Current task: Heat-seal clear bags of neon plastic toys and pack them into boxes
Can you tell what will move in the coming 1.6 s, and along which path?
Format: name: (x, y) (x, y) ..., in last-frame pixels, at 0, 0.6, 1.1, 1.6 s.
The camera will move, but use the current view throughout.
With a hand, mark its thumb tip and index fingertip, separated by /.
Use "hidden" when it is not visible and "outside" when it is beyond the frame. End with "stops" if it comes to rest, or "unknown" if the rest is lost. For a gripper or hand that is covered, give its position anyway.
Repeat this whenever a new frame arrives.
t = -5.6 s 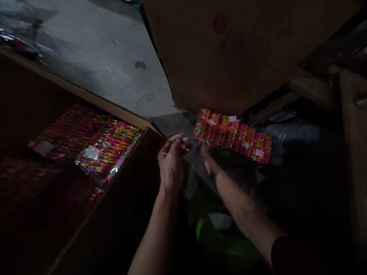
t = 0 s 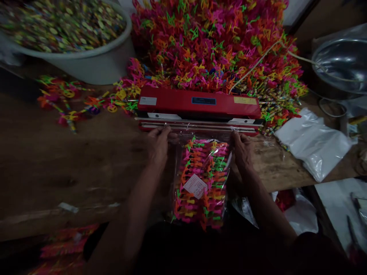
clear bag of neon toys with label in the middle: (202, 180) (202, 178) (201, 173) (203, 173)
left hand: (170, 126)/(169, 130) (166, 130)/(166, 135) (162, 124)/(161, 130) (163, 124)/(162, 129)
right hand: (233, 130)/(233, 142) (234, 129)/(233, 141) (231, 127)/(230, 131) (235, 121)/(236, 126)

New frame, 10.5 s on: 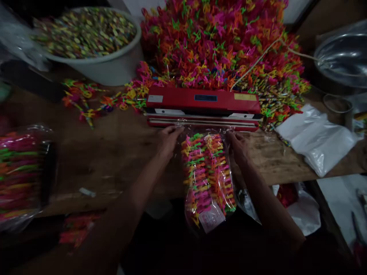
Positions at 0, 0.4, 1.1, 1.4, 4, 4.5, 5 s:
clear bag of neon toys with label at the end: (208, 180) (210, 177) (210, 173) (212, 174) hidden (211, 171) (213, 172)
left hand: (185, 127)/(179, 130) (182, 122)/(179, 126) (176, 122)/(173, 125) (177, 124)/(177, 130) unknown
right hand: (227, 131)/(229, 140) (234, 125)/(234, 135) (240, 124)/(236, 126) (232, 125)/(231, 134) unknown

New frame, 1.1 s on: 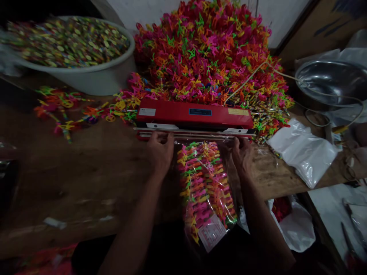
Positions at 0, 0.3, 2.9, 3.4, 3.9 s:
right hand: (235, 137)/(231, 139) (228, 139)/(227, 147) unknown

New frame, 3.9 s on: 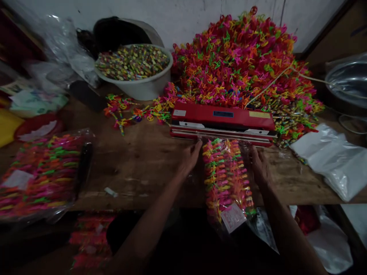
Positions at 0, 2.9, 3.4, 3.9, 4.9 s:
clear bag of neon toys with label at the end: (228, 183) (227, 197) (227, 193) (226, 191) (221, 184)

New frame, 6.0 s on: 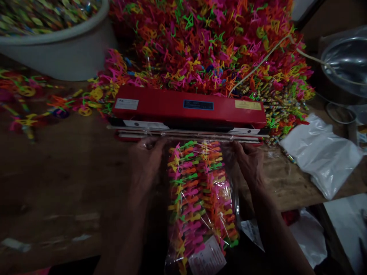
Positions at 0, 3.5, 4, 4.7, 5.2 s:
clear bag of neon toys with label at the end: (201, 202) (203, 215) (201, 226) (214, 257) outside
right hand: (234, 141)/(234, 154) (235, 161)/(225, 168) (244, 186)/(230, 182) (245, 206)/(226, 188) (201, 210)/(205, 216)

